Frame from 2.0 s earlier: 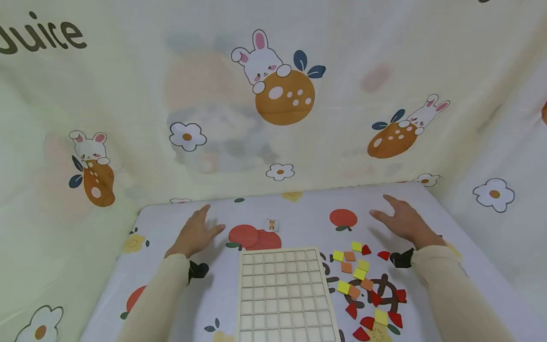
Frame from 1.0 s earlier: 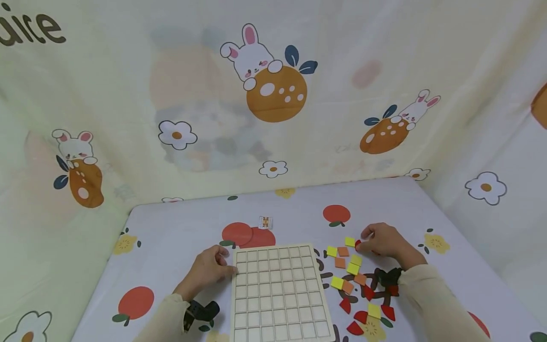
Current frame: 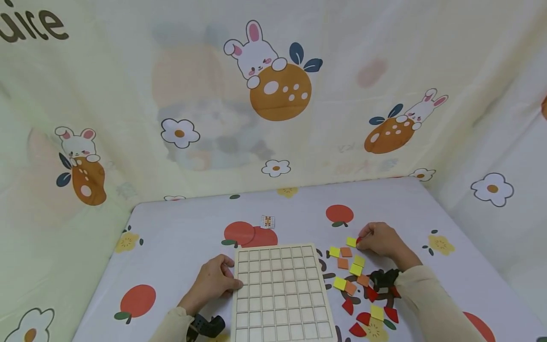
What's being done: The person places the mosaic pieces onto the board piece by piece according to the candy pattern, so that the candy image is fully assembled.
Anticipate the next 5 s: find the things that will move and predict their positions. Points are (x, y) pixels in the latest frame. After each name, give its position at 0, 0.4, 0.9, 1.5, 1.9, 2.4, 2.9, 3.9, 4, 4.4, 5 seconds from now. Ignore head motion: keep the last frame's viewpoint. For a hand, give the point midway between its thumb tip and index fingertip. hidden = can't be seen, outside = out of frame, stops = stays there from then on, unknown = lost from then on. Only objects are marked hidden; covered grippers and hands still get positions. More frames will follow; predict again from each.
red quarter-circle mosaic piece: (359, 239) (349, 237) (320, 239) (287, 245) (277, 248) (267, 251) stops
right hand: (365, 240) (355, 234) (328, 233) (297, 239) (286, 241) (277, 244) (275, 245) (275, 247) (274, 249) (274, 251) (278, 243)

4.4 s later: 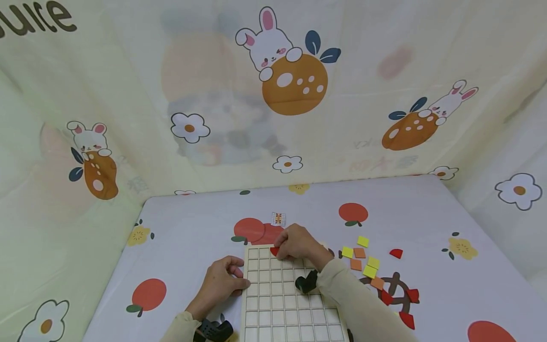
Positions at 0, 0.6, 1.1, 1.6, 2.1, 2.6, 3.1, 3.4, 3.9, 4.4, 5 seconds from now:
yellow square mosaic piece: (363, 241) (363, 241) (363, 241) (363, 241) (361, 239) (355, 235) (352, 236) (350, 235) (324, 236) (296, 245) (287, 249)
right hand: (285, 250) (289, 242) (332, 224) (361, 230) (366, 239) (360, 234) (358, 237) (355, 236) (331, 237) (305, 244) (296, 249)

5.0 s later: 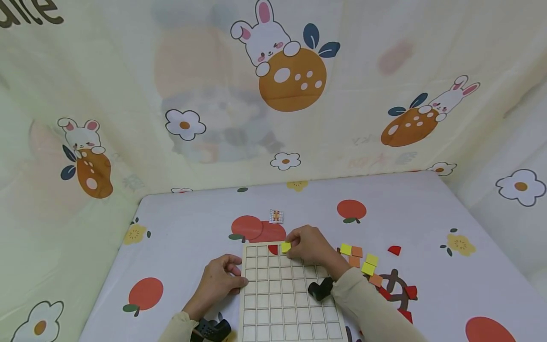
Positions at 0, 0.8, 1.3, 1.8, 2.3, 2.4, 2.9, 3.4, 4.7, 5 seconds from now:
red quarter-circle mosaic piece: (395, 250) (395, 250) (395, 250) (395, 250) (395, 250) (395, 250) (394, 249) (393, 249) (373, 246) (360, 245)
right hand: (294, 247) (292, 248) (291, 248) (292, 248) (312, 237) (322, 233) (375, 230) (399, 243) (380, 240) (367, 239)

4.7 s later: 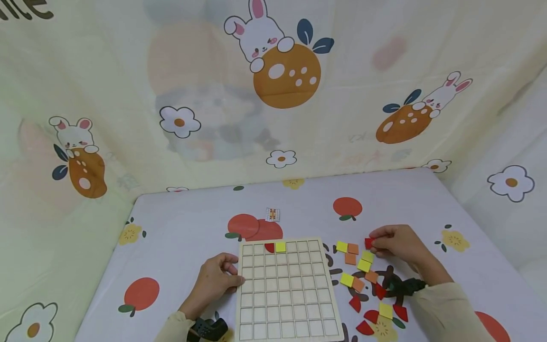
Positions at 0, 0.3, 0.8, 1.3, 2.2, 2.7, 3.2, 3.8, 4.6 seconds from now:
red quarter-circle mosaic piece: (369, 243) (356, 242) (327, 244) (310, 244) (295, 245) stops
right hand: (376, 236) (363, 236) (336, 237) (320, 237) (305, 239) (302, 240) stops

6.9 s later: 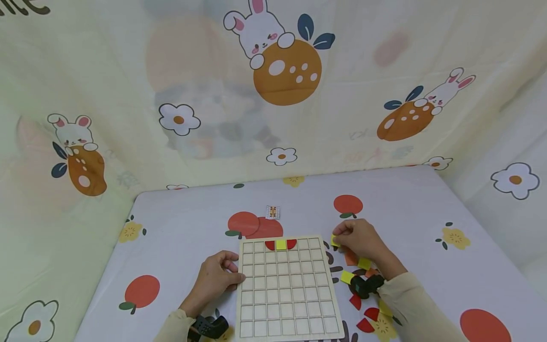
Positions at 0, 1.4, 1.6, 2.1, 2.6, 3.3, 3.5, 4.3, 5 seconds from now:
yellow square mosaic piece: (335, 241) (309, 249) (299, 254) (280, 264) (272, 266) stops
right hand: (340, 236) (318, 249) (308, 254) (289, 263) (283, 266) (281, 267) (282, 268) (317, 255) (358, 295)

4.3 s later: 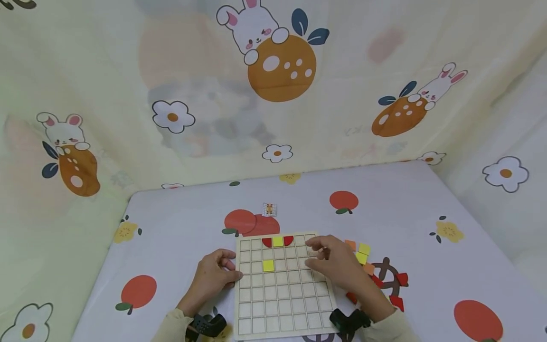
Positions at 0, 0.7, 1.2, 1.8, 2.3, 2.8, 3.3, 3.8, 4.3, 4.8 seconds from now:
red quarter-circle mosaic piece: (351, 296) (351, 294) (349, 289) (319, 265) (296, 251) (293, 250) (290, 252) stops
right hand: (314, 251) (355, 290) (352, 288) (324, 263) (305, 249) (302, 247) (299, 247) (299, 249) stops

